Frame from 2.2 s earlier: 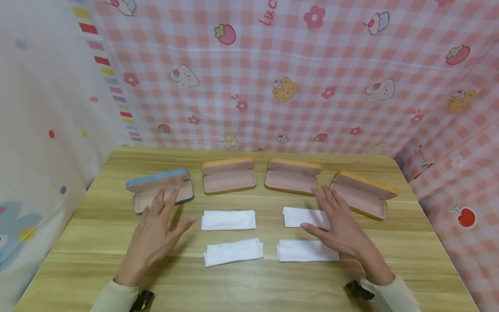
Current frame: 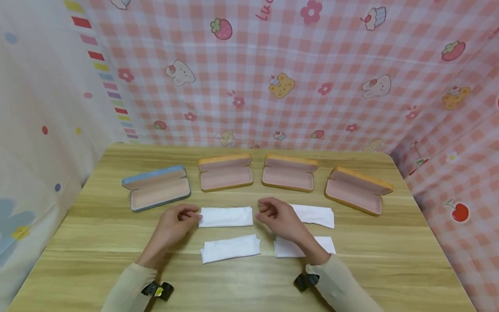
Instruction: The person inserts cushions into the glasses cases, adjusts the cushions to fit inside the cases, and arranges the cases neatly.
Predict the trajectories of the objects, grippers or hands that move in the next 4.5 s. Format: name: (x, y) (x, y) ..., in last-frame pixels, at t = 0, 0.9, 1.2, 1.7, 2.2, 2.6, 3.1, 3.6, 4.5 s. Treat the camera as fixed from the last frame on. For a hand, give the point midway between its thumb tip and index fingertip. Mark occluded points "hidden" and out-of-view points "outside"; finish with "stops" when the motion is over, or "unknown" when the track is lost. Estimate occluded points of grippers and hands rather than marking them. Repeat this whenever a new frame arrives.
folded white cloth: (226, 217) (226, 217) (226, 217) (226, 217) (227, 218) (225, 218) (225, 216) (224, 214) (220, 209)
right hand: (255, 206) (251, 208) (251, 207) (250, 209) (252, 208) (251, 208) (248, 207) (249, 201) (244, 196)

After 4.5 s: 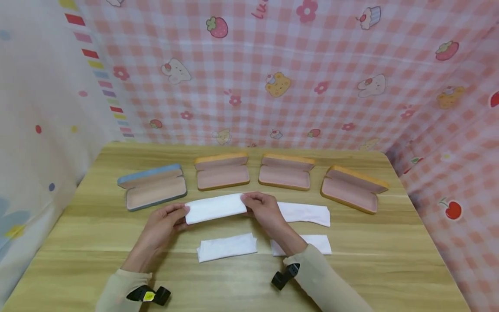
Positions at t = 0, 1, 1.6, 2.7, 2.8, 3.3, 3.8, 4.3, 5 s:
folded white cloth: (216, 208) (199, 203) (188, 201) (173, 198) (171, 198) (166, 195) (159, 193) (153, 191) (153, 192)
left hand: (191, 205) (177, 200) (165, 196) (152, 195) (151, 195) (146, 193) (139, 192) (135, 190) (134, 192)
right hand: (241, 195) (226, 191) (216, 190) (203, 185) (202, 184) (196, 180) (189, 178) (185, 177) (183, 178)

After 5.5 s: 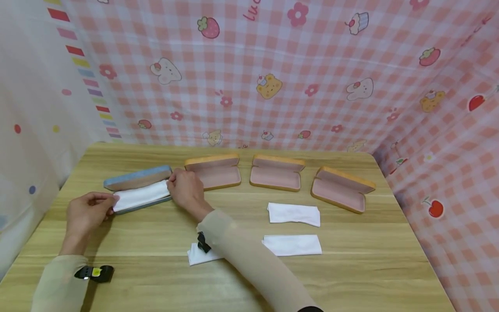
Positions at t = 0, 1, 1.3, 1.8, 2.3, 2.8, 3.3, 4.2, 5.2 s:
blue glasses case: (139, 185) (139, 185) (139, 185) (139, 185) (139, 185) (139, 187) (140, 187) (140, 191) (143, 194)
left hand: (122, 195) (122, 195) (119, 195) (118, 190) (115, 185) (117, 183) (116, 185) (119, 195) (121, 203)
right hand: (173, 180) (174, 181) (174, 180) (172, 176) (168, 169) (169, 166) (169, 170) (171, 179) (174, 189)

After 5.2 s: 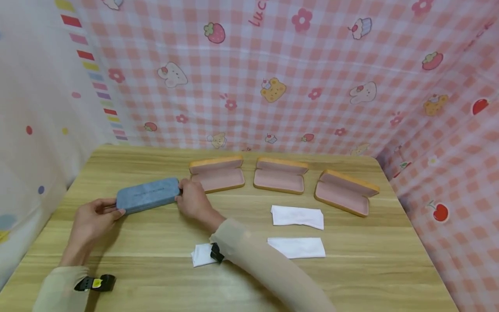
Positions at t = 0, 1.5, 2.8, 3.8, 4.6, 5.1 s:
folded white cloth: (203, 255) (203, 255) (203, 255) (203, 255) (203, 255) (221, 246)
left hand: (126, 204) (143, 189) (180, 203) (194, 228) (198, 243) (197, 247)
right hand: (179, 191) (184, 196) (223, 191) (244, 216) (246, 235) (247, 238)

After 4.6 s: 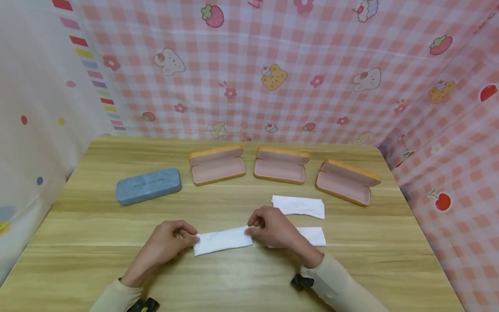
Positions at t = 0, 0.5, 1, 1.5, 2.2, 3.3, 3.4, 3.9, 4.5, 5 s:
folded white cloth: (224, 241) (223, 241) (223, 241) (224, 238) (223, 236) (223, 218) (223, 217) (223, 209) (221, 199) (221, 190)
left hand: (199, 234) (198, 238) (198, 239) (197, 237) (198, 231) (199, 213) (198, 212) (197, 206) (196, 196) (197, 187)
right hand: (247, 226) (247, 229) (247, 229) (248, 225) (245, 225) (245, 208) (245, 206) (245, 198) (244, 188) (243, 182)

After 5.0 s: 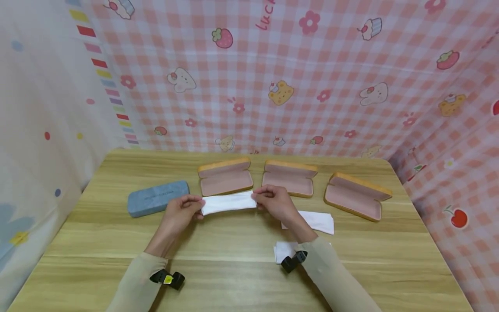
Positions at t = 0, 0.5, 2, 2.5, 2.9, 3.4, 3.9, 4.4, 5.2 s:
folded white cloth: (228, 202) (230, 192) (226, 183) stops
left hand: (205, 199) (206, 191) (206, 181) (207, 181) (207, 179) (198, 175) (200, 169) stops
right hand: (251, 193) (250, 184) (243, 173) (244, 173) (244, 174) (247, 172) (247, 163) stops

